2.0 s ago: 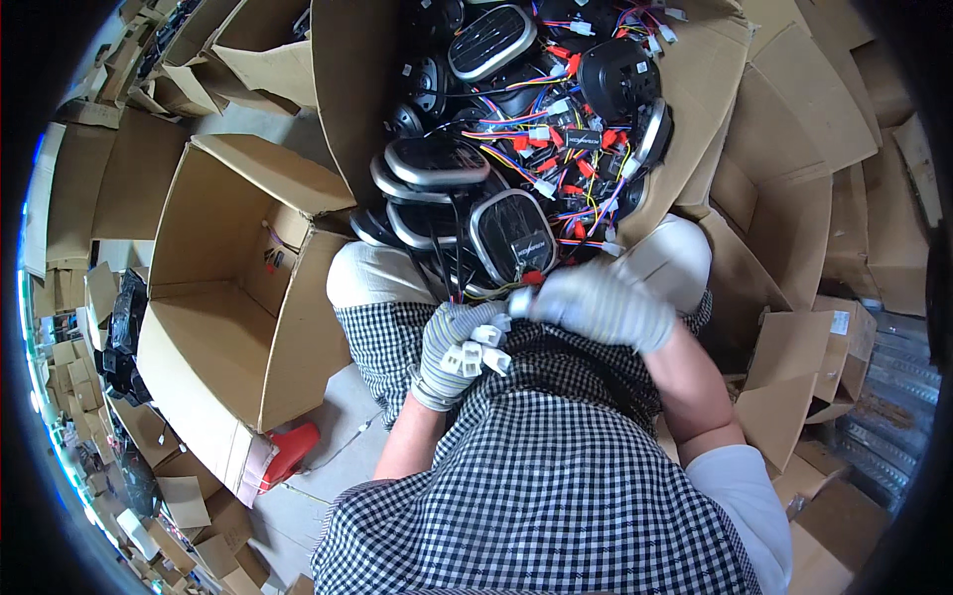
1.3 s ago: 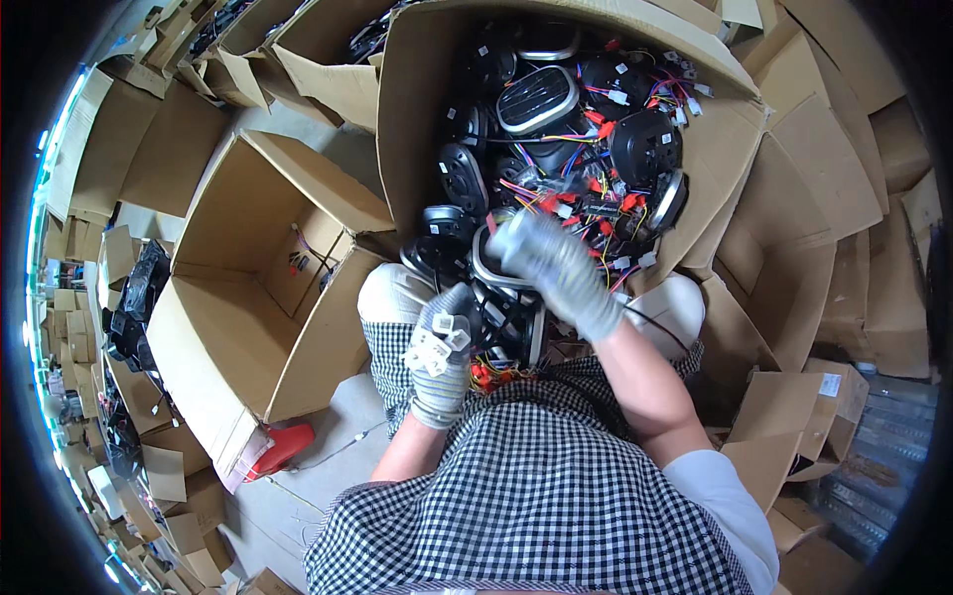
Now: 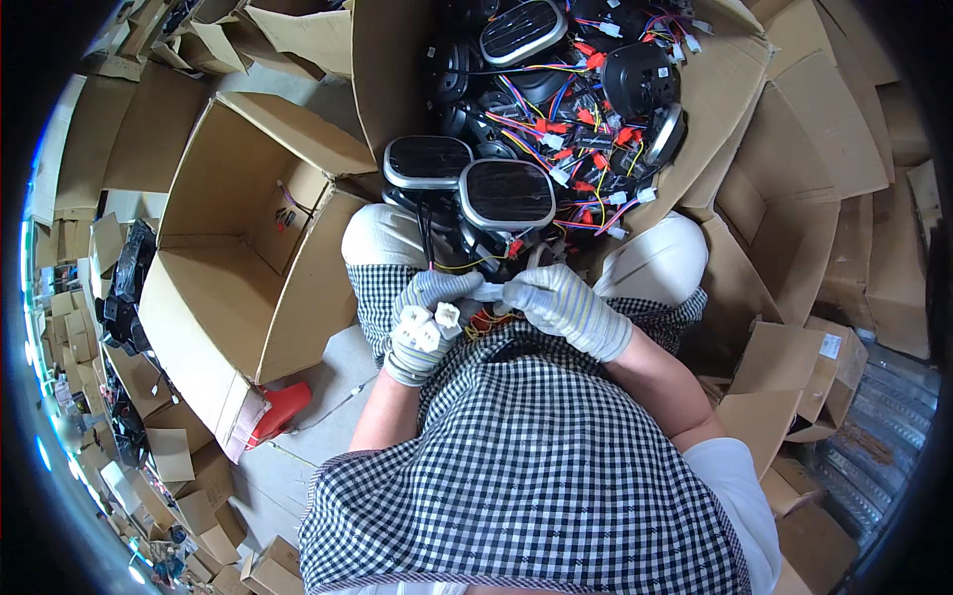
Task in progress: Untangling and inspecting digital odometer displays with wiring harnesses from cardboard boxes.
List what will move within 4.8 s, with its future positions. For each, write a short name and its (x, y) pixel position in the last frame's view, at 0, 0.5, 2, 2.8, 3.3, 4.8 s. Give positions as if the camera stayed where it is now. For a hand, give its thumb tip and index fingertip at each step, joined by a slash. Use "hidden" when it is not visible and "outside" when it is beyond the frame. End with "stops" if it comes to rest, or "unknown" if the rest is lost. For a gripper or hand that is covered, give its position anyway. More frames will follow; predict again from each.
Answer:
bunch of black and silver odometer displays with wires: (465, 201) (466, 201) (463, 180) (469, 187) (469, 186) (442, 197)
white test plug on a cable: (491, 293) (489, 297) hidden (490, 279) (484, 292) (458, 204)
left hand: (479, 299)/(481, 278) (480, 307)/(485, 288) (444, 272)/(437, 242) (485, 301)/(479, 262) (491, 303)/(484, 263) (457, 275)/(452, 250)
right hand: (504, 288)/(494, 306) (493, 293)/(498, 317) (448, 303)/(454, 288) (503, 268)/(488, 293) (491, 286)/(489, 314) (468, 210)/(464, 204)

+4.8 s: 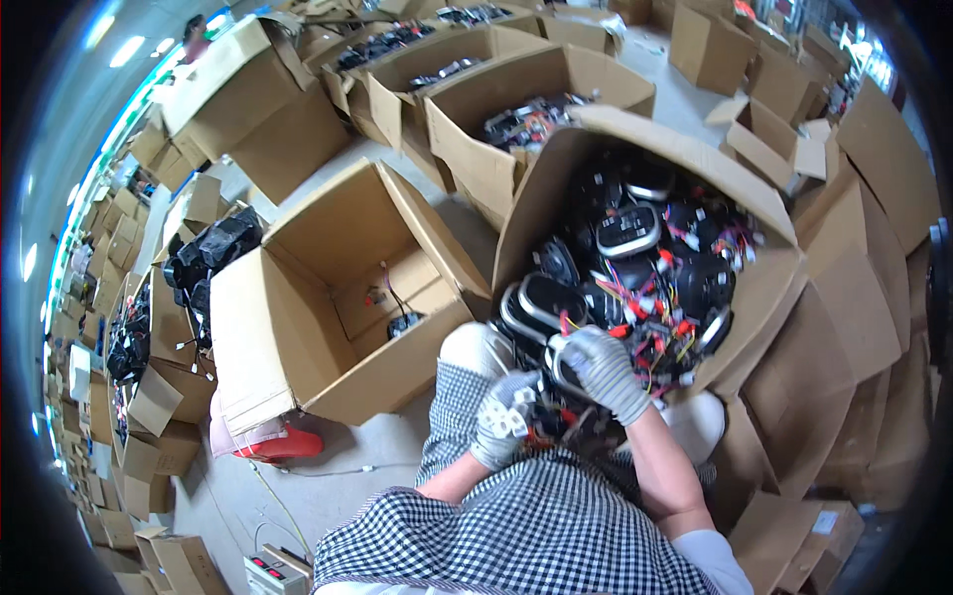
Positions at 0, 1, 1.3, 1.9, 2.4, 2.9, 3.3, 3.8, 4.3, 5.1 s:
bunch of black and silver odometer displays with wires: (543, 335) (572, 342) (573, 341) (572, 338) (572, 341) (573, 338) (575, 337) (571, 340) (568, 340) (560, 349)
white test plug on a cable: (557, 344) (577, 418) (561, 425) (559, 420) (636, 314) (613, 305) (567, 428) (564, 417) (557, 434) (550, 429)
left hand: (535, 396)/(536, 377) (559, 413)/(557, 407) (546, 425)/(555, 418) (535, 428)/(546, 413) (537, 412)/(542, 410) (543, 405)/(550, 385) (553, 437)/(577, 404) (542, 400)/(552, 403) (545, 429)/(552, 421) (539, 428)/(537, 421)
right hand: (563, 350)/(560, 346) (593, 426)/(577, 431) (568, 426)/(561, 439) (564, 419)/(561, 435) (636, 327)/(635, 326) (612, 324)/(614, 310) (566, 445)/(559, 430) (571, 427)/(576, 425) (564, 444)/(564, 445) (557, 431)/(557, 438)

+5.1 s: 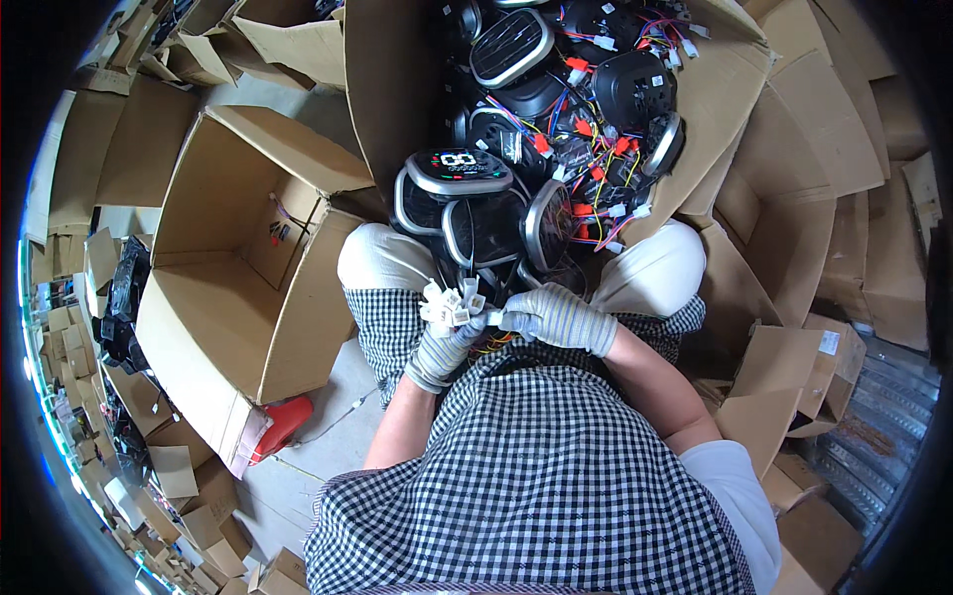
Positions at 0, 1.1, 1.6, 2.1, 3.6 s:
bunch of black and silver odometer displays with wires: (476, 216) (464, 200) (484, 203) stops
white test plug on a cable: (496, 318) (507, 273) (572, 291) (530, 314) (518, 328)
left hand: (485, 319)/(480, 308) (468, 309)/(464, 279) (478, 302)/(502, 291) (507, 317)/(509, 291) (497, 330)/(509, 311)
right hand: (504, 319)/(509, 323) (519, 281)/(539, 273) (578, 301)/(561, 312) (548, 306)/(526, 333) (516, 320)/(505, 339)

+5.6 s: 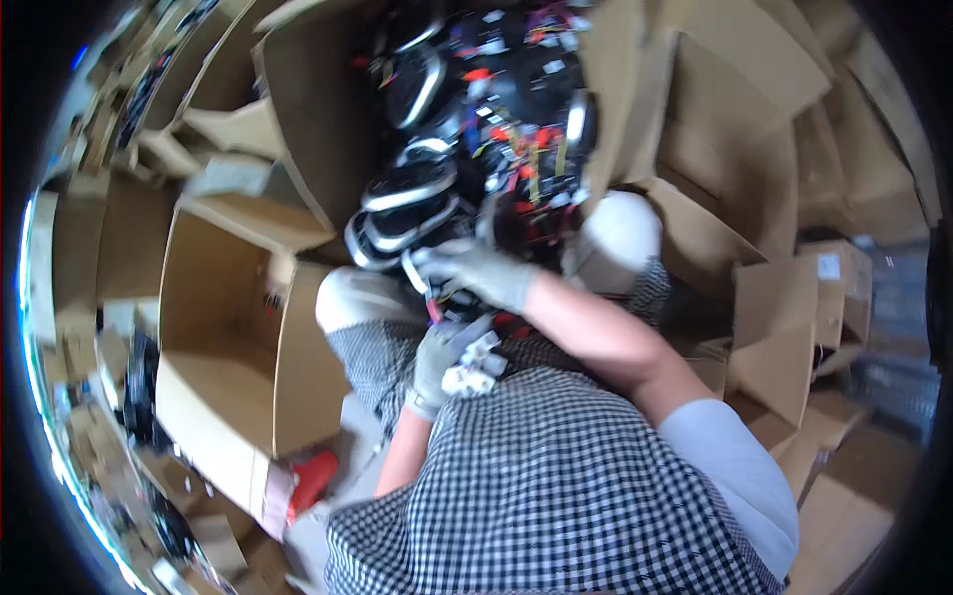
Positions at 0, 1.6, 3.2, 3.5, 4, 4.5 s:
bunch of black and silver odometer displays with wires: (417, 220) (246, 340) (269, 316) stops
white test plug on a cable: (420, 259) (758, 175) (438, 333) (436, 346) (443, 384) (439, 383)
black and silver odometer display with wires: hidden (388, 223) (383, 247) (381, 263) (383, 270) (392, 287)
left hand: (475, 350)/(477, 327) (214, 331)/(213, 335) (450, 342)/(447, 314) (431, 365)/(435, 350) (440, 400)/(445, 388) (436, 387)/(448, 387)
right hand: (425, 253)/(419, 269) (758, 172)/(752, 163) (442, 333)/(445, 347) (447, 352)/(458, 342) (457, 386)/(466, 380) (451, 384)/(455, 378)

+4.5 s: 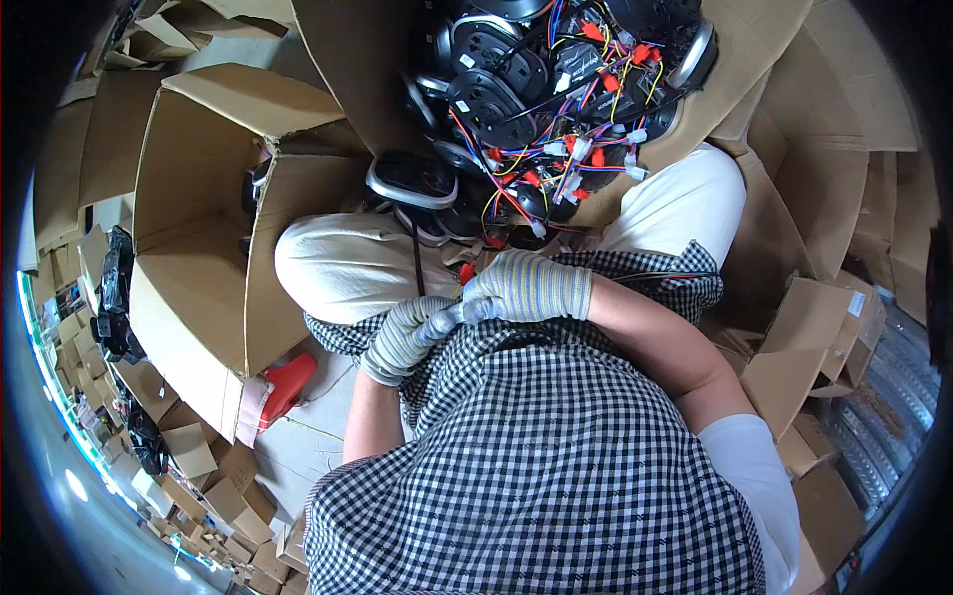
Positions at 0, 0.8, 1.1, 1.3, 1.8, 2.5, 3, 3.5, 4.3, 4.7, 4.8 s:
white test plug on a cable: (454, 312) (565, 63) (474, 207) (480, 212) (499, 229) (463, 230) hidden hidden (450, 283) stops
black and silver odometer display with wires: (412, 180) (413, 181) (401, 180) (401, 184) (416, 163) (414, 182) (412, 198) (432, 212) (430, 194) stops
black and silver odometer display with wires: (490, 109) (490, 109) (464, 179) (467, 189) (445, 203) (452, 183) (452, 221) (511, 109) (423, 152) stops
left hand: (450, 318)/(462, 317) (455, 292)/(457, 270) (437, 245)/(428, 205) (487, 229)/(482, 193) (455, 261)/(458, 238) (354, 219)/(372, 169) (295, 315)/(304, 266) (353, 319)/(364, 273) (437, 291)/(434, 264) (444, 294)/(440, 267) (445, 293)/(440, 267)
right hand: (470, 319)/(475, 309) (559, 70)/(542, 84) (482, 217)/(481, 207) (468, 266)/(459, 254) (501, 240)/(505, 261) (470, 233)/(473, 227) (428, 293)/(426, 278) (465, 195)/(471, 195) (460, 272)/(468, 302) (455, 274)/(460, 302) (456, 274)/(460, 301)

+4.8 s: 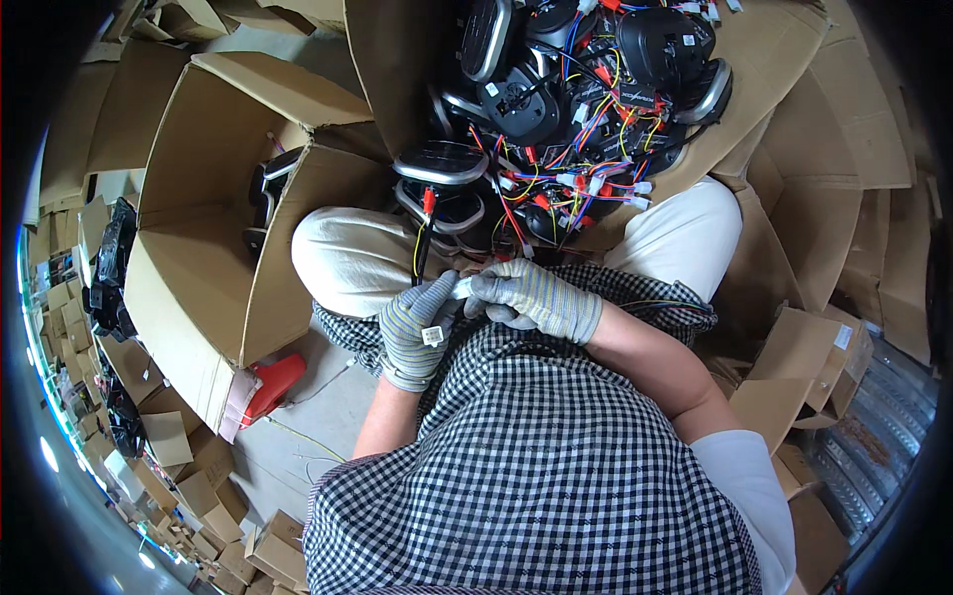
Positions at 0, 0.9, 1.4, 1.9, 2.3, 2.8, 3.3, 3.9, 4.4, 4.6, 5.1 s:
white test plug on a cable: (465, 287) (505, 229) (477, 277) (499, 239) (473, 294) (472, 292) (475, 290) (564, 133) (518, 173) (518, 193) hidden
black and silver odometer display with wires: (465, 109) (465, 109) (463, 118) (461, 130) (462, 147) (463, 144) (462, 145) (454, 145) (446, 144) (443, 143) (438, 148)
left hand: (454, 301)/(452, 274) (433, 276)/(433, 253) (461, 280)/(445, 228) (468, 278)/(466, 242) (473, 301)/(473, 273) (471, 306)/(474, 284) (475, 304)/(475, 282) (468, 301)/(475, 273) (470, 273)/(478, 253) (457, 248)/(460, 223) (514, 261)/(517, 223)
right hand: (470, 281)/(469, 309) (500, 218)/(500, 232) (456, 223)/(443, 238) (506, 243)/(497, 271) (477, 296)/(501, 312) (475, 295)/(490, 312) (477, 293)/(490, 310) (556, 143)/(560, 159) (522, 182)/(541, 186) (518, 197)/(531, 187) (497, 281)/(479, 259)

